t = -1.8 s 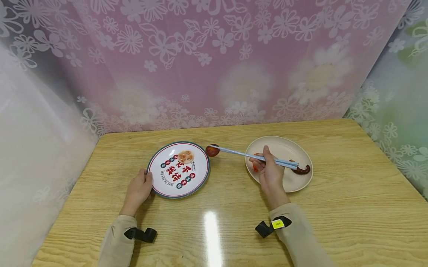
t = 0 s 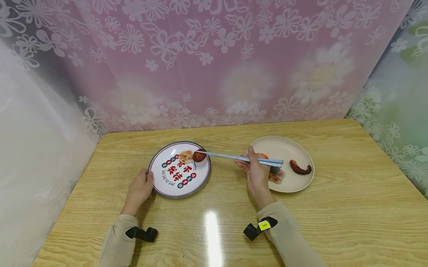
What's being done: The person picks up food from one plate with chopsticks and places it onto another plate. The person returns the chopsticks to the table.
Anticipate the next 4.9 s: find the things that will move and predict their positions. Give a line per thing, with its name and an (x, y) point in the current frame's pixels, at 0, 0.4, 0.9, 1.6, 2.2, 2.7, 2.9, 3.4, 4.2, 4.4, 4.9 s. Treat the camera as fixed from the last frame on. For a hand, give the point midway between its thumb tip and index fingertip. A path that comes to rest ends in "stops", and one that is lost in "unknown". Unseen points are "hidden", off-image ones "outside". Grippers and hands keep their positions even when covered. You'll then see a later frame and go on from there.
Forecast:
pair of light blue chopsticks: (239, 158) (236, 159) (236, 160) (237, 162) (239, 164) (246, 159) (251, 159) (276, 155) (314, 154) (336, 156) (355, 163)
right hand: (251, 150) (248, 151) (247, 153) (247, 154) (246, 155) (251, 153) (256, 152) (278, 146) (313, 144) (333, 146) (351, 151)

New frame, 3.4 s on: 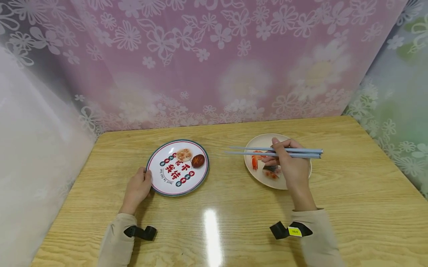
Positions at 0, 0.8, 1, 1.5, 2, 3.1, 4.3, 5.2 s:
pair of light blue chopsticks: (274, 152) (311, 151) (333, 153) (352, 159) (347, 160) (341, 157) (331, 154) (321, 153)
dark red octopus tentacle: (297, 167) (297, 167) (297, 167) (297, 167) (297, 167) (290, 160) (281, 155) (274, 155)
right hand: (275, 143) (311, 141) (330, 142) (348, 148) (344, 149) (343, 143) (333, 140) (321, 140)

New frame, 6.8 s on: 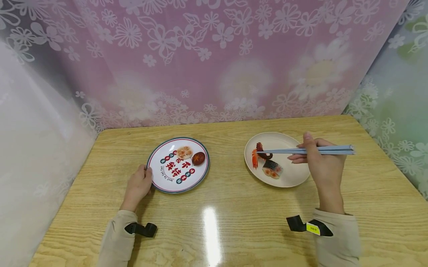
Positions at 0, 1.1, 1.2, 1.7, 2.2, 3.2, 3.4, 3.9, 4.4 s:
pair of light blue chopsticks: (306, 151) (296, 152) (295, 152) (289, 153) (286, 152) (274, 154) (274, 154) (267, 154) (265, 154)
dark red octopus tentacle: (263, 154) (253, 155) (252, 155) (247, 156) (245, 156) (235, 157) (235, 157) (230, 157) (228, 157)
right hand: (305, 139) (294, 140) (294, 140) (288, 141) (285, 141) (274, 144) (274, 144) (267, 144) (264, 144)

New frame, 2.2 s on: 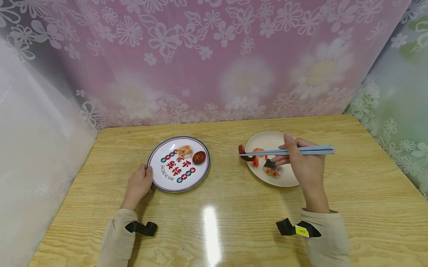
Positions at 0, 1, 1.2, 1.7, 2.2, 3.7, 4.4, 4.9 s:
pair of light blue chopsticks: (287, 152) (275, 154) (275, 154) (268, 154) (266, 154) (238, 154) (215, 156) (201, 164)
dark red octopus tentacle: (245, 155) (236, 157) (236, 157) (231, 157) (229, 157) (205, 156) (186, 155) (177, 158)
right hand: (286, 141) (275, 143) (275, 143) (268, 143) (265, 144) (238, 145) (214, 149) (201, 160)

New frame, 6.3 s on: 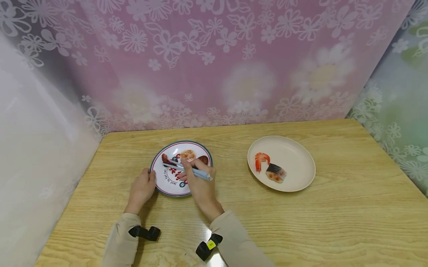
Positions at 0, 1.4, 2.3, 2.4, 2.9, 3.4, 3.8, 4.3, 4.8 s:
pair of light blue chopsticks: (187, 171) (190, 175) (189, 176) (189, 176) (189, 176) (190, 177) (191, 177) (195, 175) (201, 167)
right hand: (187, 165) (188, 169) (189, 172) (189, 172) (189, 172) (191, 173) (192, 172) (197, 169) (204, 161)

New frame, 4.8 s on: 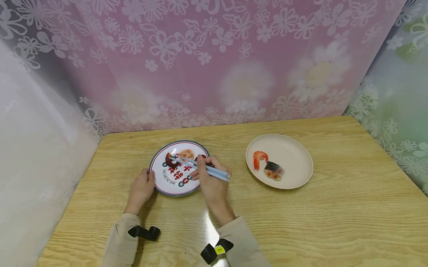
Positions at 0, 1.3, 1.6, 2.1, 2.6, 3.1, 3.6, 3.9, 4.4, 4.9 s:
pair of light blue chopsticks: (199, 167) (277, 152) (289, 153) (293, 157) (291, 158) (284, 156) (291, 157) (290, 155) (296, 157) (297, 151)
right hand: (202, 161) (275, 144) (286, 144) (287, 151) (285, 151) (282, 150) (292, 147) (290, 147) (296, 149) (289, 146)

